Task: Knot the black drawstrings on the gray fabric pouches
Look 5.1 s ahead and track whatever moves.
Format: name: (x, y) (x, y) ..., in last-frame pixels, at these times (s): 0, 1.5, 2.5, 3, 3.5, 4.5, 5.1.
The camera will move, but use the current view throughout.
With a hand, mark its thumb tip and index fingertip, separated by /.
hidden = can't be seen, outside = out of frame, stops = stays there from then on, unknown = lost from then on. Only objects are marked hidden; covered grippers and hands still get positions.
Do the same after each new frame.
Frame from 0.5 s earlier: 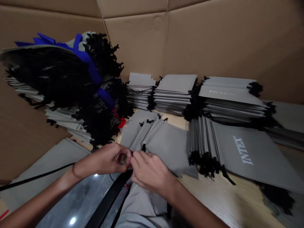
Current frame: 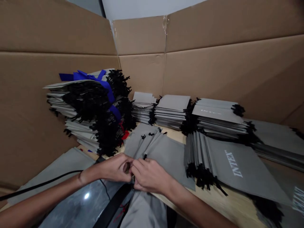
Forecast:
left hand: (127, 177)/(126, 173) (132, 171)/(133, 167) (128, 170)/(130, 168) (128, 173)/(126, 170) (122, 170)/(126, 169) (126, 168)/(122, 179) (128, 165)/(122, 177)
right hand: (133, 179)/(134, 173) (137, 171)/(133, 166) (136, 167)/(137, 174) (135, 166)/(137, 172) (136, 168)/(137, 173) (135, 171)/(135, 173) (132, 169)/(131, 166)

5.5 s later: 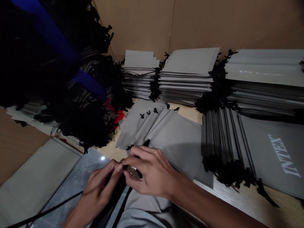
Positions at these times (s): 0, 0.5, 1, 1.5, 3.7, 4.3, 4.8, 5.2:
small stack of gray drawstring pouches: (169, 138) (168, 137) (169, 137) (168, 137) (169, 140) (158, 141) (167, 141) (162, 144)
left hand: (121, 168)/(118, 182) (122, 167)/(119, 182) (117, 168)/(112, 183) (114, 164)/(110, 179) (161, 130)/(151, 119) (149, 126)/(143, 118) (153, 115)/(153, 116) (149, 118)/(147, 115)
right hand: (126, 171)/(123, 167) (124, 176)/(124, 172) (128, 170)/(129, 168) (131, 166)/(130, 168) (165, 162)/(152, 157) (176, 152)/(174, 138) (174, 155)/(171, 144) (165, 139)/(159, 130)

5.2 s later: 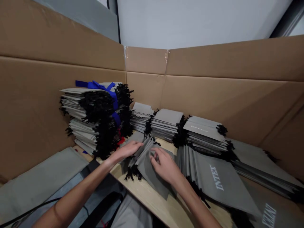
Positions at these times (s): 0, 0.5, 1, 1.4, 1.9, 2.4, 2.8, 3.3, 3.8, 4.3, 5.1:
small stack of gray drawstring pouches: (149, 162) (147, 160) (148, 157) (151, 158) (151, 159) (152, 158) (152, 159) (152, 159) (152, 158) (148, 155) (149, 154)
left hand: (144, 143)/(143, 142) (138, 148)/(139, 146) (130, 152)/(133, 151) (133, 180)/(129, 179) (121, 183)/(129, 177) (125, 179)/(131, 173) (126, 175)/(130, 173) (126, 175)/(129, 172) (126, 163)/(128, 166) (139, 161)/(142, 154) (136, 156)/(137, 154)
right hand: (151, 157)/(149, 152) (146, 158)/(142, 159) (145, 156)/(140, 156) (145, 156)/(140, 155) (146, 157)/(140, 155) (145, 157)/(140, 155) (144, 157)/(140, 155) (144, 157)/(140, 155) (145, 157)/(140, 155) (149, 156)/(141, 151) (157, 148)/(150, 153)

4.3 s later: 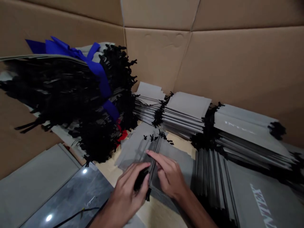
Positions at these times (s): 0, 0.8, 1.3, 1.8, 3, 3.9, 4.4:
left hand: (145, 174)/(150, 164) (141, 164)/(141, 158) (143, 163)/(143, 156) (132, 162)/(135, 161) (138, 169)/(145, 164) (131, 178)/(133, 180) (129, 175)/(131, 173)
right hand: (158, 165)/(147, 157) (172, 159)/(161, 163) (151, 166)/(142, 161) (161, 163)/(152, 165) (161, 164)/(149, 160) (142, 155)/(146, 162) (137, 158)/(138, 160)

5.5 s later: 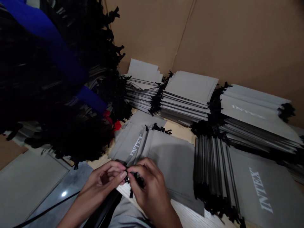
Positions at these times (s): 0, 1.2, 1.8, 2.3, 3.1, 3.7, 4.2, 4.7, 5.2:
left hand: (126, 170)/(125, 170) (125, 173)/(126, 171) (126, 176)/(128, 173) (126, 174)/(126, 174) (126, 175)/(128, 176) (124, 174)/(128, 178) (124, 174)/(127, 176) (123, 175)/(128, 177) (124, 177)/(130, 176)
right hand: (132, 173)/(127, 172) (130, 177)/(128, 176) (130, 177)/(127, 178) (130, 179)/(128, 178) (132, 181)/(132, 176) (132, 181)/(134, 176) (132, 181)/(138, 175) (131, 180)/(137, 175) (133, 184)/(136, 176)

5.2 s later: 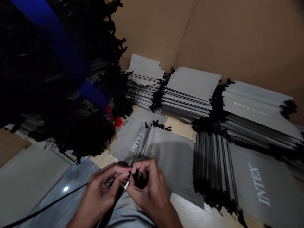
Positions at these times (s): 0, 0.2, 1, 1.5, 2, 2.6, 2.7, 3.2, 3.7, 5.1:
left hand: (126, 172)/(131, 170) (126, 175)/(131, 170) (119, 181)/(122, 183) (121, 183)/(123, 181) (128, 178)/(123, 175) (131, 174)/(125, 175) (130, 176)/(127, 173) (119, 182)/(124, 181) (130, 179)/(124, 175) (118, 174)/(121, 170)
right hand: (135, 178)/(137, 171) (135, 178)/(137, 172) (134, 182)/(132, 185) (136, 182)/(131, 183) (136, 179)/(133, 184) (137, 178)/(133, 186) (136, 179)/(133, 186) (134, 183)/(129, 191) (136, 182)/(136, 184) (125, 174)/(123, 174)

